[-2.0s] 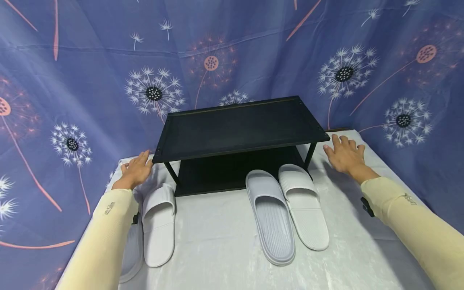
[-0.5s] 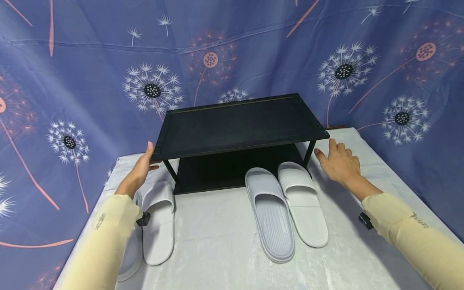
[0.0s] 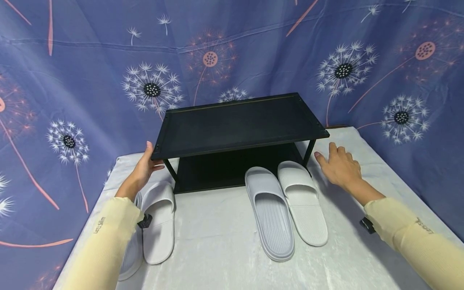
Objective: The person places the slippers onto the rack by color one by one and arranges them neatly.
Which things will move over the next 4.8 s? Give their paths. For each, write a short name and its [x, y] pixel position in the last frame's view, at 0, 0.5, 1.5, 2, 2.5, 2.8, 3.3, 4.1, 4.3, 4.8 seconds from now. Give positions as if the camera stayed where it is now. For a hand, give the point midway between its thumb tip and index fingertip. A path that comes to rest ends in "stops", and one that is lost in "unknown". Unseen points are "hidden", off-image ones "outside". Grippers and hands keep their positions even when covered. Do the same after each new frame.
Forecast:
left hand: [160, 145] [160, 147] [173, 160] stops
right hand: [330, 150] [328, 153] [326, 164] [326, 170] [320, 182] [318, 189] [315, 197] [312, 216] [312, 216] [315, 220]

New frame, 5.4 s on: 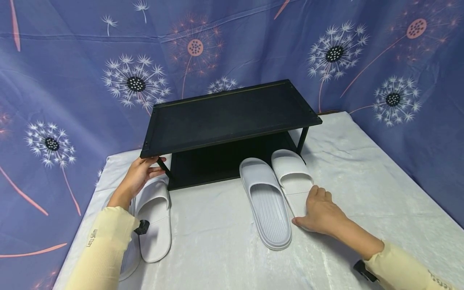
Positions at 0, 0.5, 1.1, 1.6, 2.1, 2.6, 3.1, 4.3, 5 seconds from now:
white slipper: [297, 189] [298, 188] [301, 186] [300, 183] [293, 184] [287, 184] [279, 184] [276, 172] [279, 151]
right hand: [310, 211] [315, 210] [320, 205] [319, 204] [313, 203] [310, 203] [306, 204] [303, 195] [301, 180]

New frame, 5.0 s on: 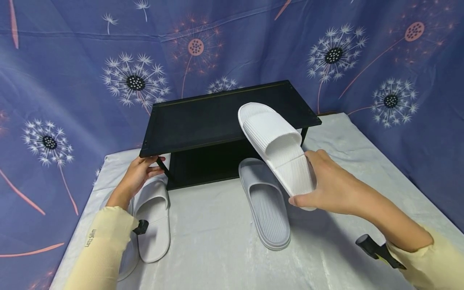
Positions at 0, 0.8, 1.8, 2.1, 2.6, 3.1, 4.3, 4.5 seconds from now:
white slipper: [279, 151] [282, 127] [279, 109] [277, 108] [276, 107] [276, 110] stops
right hand: [301, 180] [300, 155] [295, 133] [292, 130] [290, 126] [288, 129] stops

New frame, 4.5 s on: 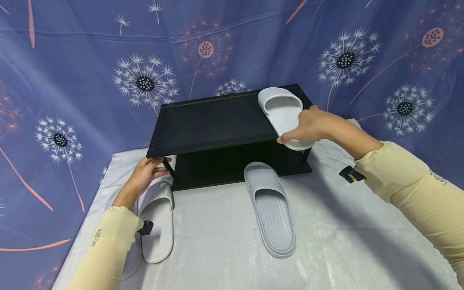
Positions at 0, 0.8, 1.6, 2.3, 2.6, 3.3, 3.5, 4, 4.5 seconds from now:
right hand: [295, 135] [297, 136] [302, 118] [290, 127] [277, 142] [257, 166] [253, 169] [244, 181] [232, 185]

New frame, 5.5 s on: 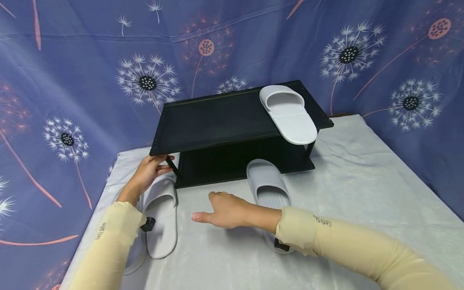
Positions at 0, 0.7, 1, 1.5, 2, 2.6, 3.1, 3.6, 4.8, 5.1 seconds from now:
right hand: [205, 208] [193, 225] [190, 231] [182, 240] [178, 234] [174, 235] [170, 237] [166, 241] [162, 239] [167, 235]

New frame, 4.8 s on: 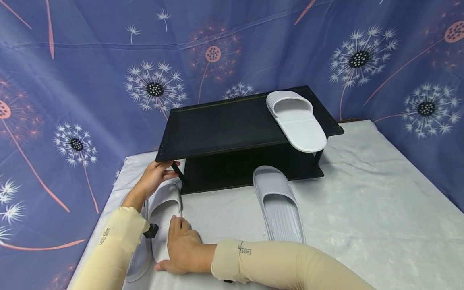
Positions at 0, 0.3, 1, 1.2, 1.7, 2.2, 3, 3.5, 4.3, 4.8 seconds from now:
white slipper: [165, 224] [166, 222] [167, 220] [170, 219] [178, 214] [183, 213] [197, 216] [207, 212] [217, 207] [215, 203]
right hand: [166, 246] [171, 242] [175, 240] [180, 237] [195, 234] [204, 231] [220, 231] [230, 226] [240, 224] [242, 220]

